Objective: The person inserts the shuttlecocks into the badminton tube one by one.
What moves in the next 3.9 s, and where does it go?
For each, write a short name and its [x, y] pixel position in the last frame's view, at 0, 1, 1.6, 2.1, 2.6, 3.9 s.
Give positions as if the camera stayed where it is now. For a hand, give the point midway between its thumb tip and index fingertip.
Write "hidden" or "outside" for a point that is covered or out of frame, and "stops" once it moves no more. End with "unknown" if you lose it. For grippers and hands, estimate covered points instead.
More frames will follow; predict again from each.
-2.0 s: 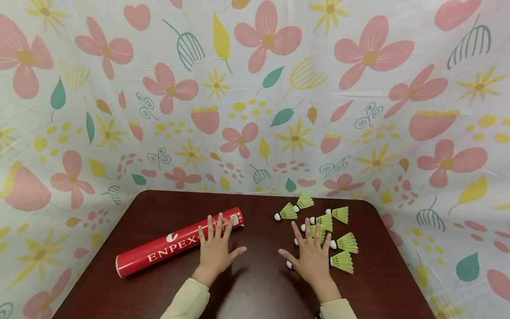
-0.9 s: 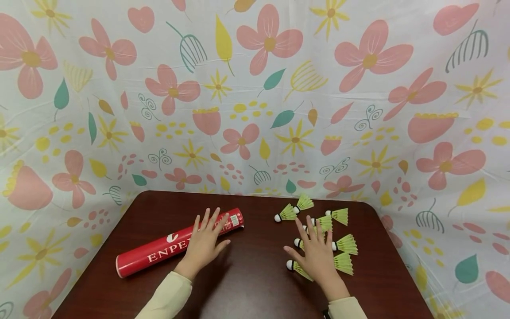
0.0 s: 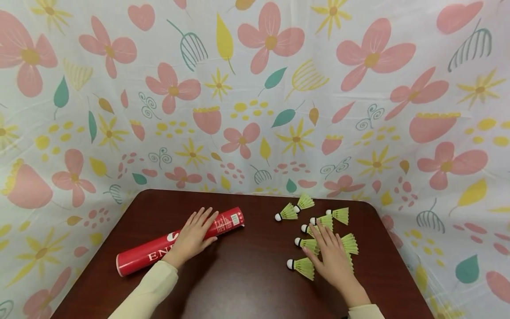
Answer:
yellow shuttlecock: [302, 267] [302, 267] [302, 267] [301, 266] [300, 264] [299, 253]
right hand: [314, 237] [324, 256] [318, 272] [317, 273] [316, 269] [315, 261]

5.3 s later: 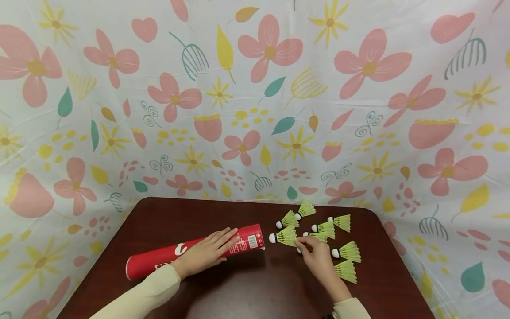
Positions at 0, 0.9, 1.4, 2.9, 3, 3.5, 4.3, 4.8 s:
yellow shuttlecock: [284, 237] [270, 233] [267, 235] hidden hidden hidden hidden hidden
right hand: [303, 242] [283, 240] [277, 242] [276, 247] [278, 246] [298, 243] [328, 249] [326, 259]

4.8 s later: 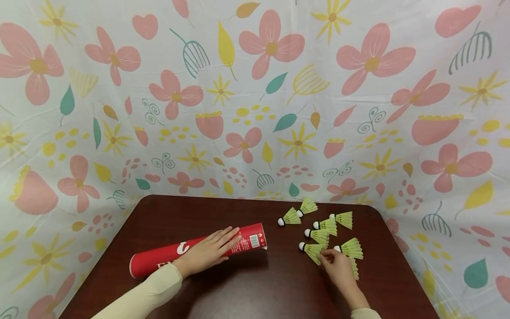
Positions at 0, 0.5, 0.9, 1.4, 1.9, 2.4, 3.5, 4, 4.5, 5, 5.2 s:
yellow shuttlecock: [312, 252] [312, 251] [306, 253] [300, 246] [291, 237] [283, 233] [270, 235] [269, 236] [268, 237] [267, 237] hidden
right hand: [328, 256] [325, 259] [324, 259] [317, 252] [310, 244] [302, 241] [282, 244] [279, 246] [278, 247] [278, 248] [285, 245]

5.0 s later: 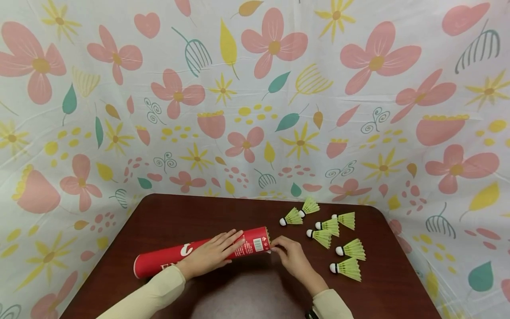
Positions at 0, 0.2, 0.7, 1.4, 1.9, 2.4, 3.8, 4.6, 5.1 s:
yellow shuttlecock: [347, 269] [347, 269] [347, 269] [347, 269] [348, 272] [352, 274] [341, 265] [318, 245] [303, 238]
right hand: [280, 248] [287, 246] [315, 244] [353, 250] [366, 262] [372, 268] [362, 272] [337, 250] [323, 243]

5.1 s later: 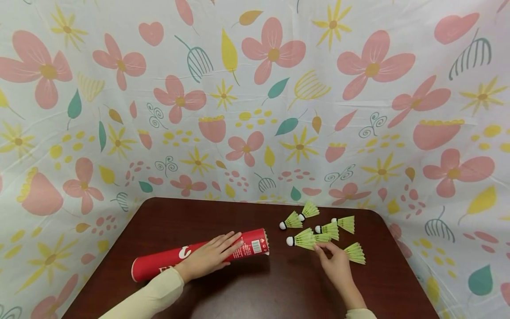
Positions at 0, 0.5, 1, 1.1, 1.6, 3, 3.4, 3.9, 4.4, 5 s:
yellow shuttlecock: [302, 239] [287, 235] [277, 237] [275, 237] [271, 237] [269, 241] [268, 241] hidden hidden hidden
right hand: [322, 246] [307, 242] [294, 244] [291, 244] [284, 247] [277, 248] [278, 251] [291, 250] [316, 243] [344, 243]

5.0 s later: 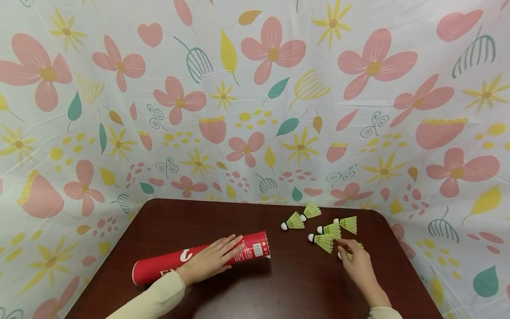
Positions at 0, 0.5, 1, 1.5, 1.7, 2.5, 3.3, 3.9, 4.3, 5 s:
yellow shuttlecock: [351, 253] [351, 253] [352, 255] [350, 258] [351, 257] [346, 246] [322, 240] [302, 237] [291, 240] [282, 240]
right hand: [346, 244] [363, 248] [372, 254] [373, 261] [372, 261] [367, 252] [342, 246] [323, 244] [312, 245] [301, 246]

